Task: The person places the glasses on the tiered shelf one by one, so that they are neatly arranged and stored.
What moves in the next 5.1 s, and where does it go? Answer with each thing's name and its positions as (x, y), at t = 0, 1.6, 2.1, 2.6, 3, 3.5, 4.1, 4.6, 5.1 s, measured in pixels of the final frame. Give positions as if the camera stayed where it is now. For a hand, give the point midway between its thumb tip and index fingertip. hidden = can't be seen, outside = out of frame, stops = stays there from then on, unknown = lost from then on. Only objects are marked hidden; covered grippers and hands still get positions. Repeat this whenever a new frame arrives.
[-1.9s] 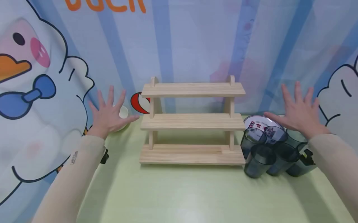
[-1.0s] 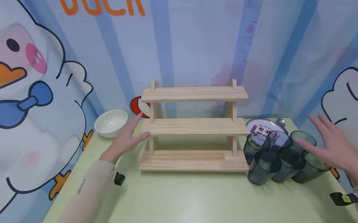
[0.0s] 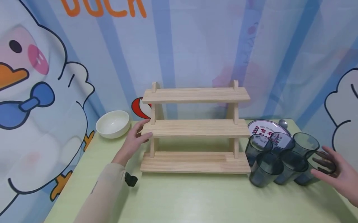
dark blue-gray translucent glass: (315, 169) hidden hidden (308, 140) (269, 130) (231, 119) (202, 95) (193, 90) (188, 86)

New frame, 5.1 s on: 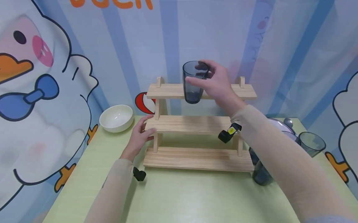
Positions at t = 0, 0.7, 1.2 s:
dark blue-gray translucent glass: (195, 81) (189, 77) (189, 74)
right hand: (191, 73) (186, 67) (187, 64)

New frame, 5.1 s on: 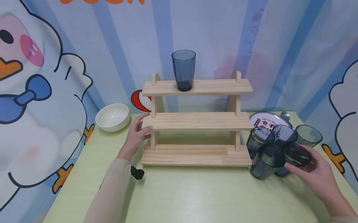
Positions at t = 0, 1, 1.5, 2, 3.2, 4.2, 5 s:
dark blue-gray translucent glass: (294, 159) (310, 161) (325, 152) (313, 135) (259, 99) (222, 74) (217, 70)
right hand: (281, 149) (301, 150) (317, 141) (303, 125) (252, 91) (218, 66) (213, 61)

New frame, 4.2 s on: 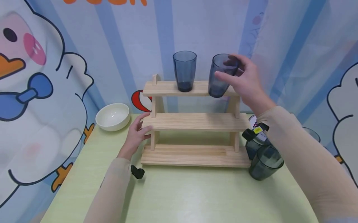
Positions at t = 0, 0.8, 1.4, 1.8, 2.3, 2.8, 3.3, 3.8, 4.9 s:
dark blue-gray translucent glass: (223, 75) (218, 71) stops
right hand: (218, 68) (213, 63) (211, 63) (211, 62) (215, 64) (232, 70) (251, 84) (270, 107) (270, 151)

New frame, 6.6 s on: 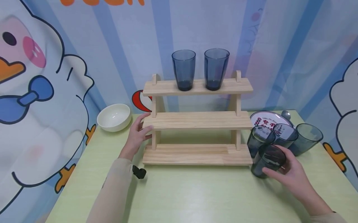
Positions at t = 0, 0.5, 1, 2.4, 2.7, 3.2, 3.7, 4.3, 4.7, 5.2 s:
dark blue-gray translucent glass: (268, 161) (269, 164) (272, 165) (239, 136) (227, 129) (210, 115) (192, 108) (188, 107) stops
right hand: (260, 152) (260, 154) (263, 155) (233, 129) (222, 123) (206, 108) (189, 101) (185, 100) stops

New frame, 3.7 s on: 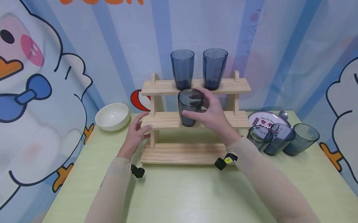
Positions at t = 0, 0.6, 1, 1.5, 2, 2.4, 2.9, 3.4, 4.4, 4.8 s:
right hand: (188, 101) (183, 99) (183, 99) (183, 98) (188, 99) (198, 104) (221, 108) (250, 111) (291, 118) (296, 124)

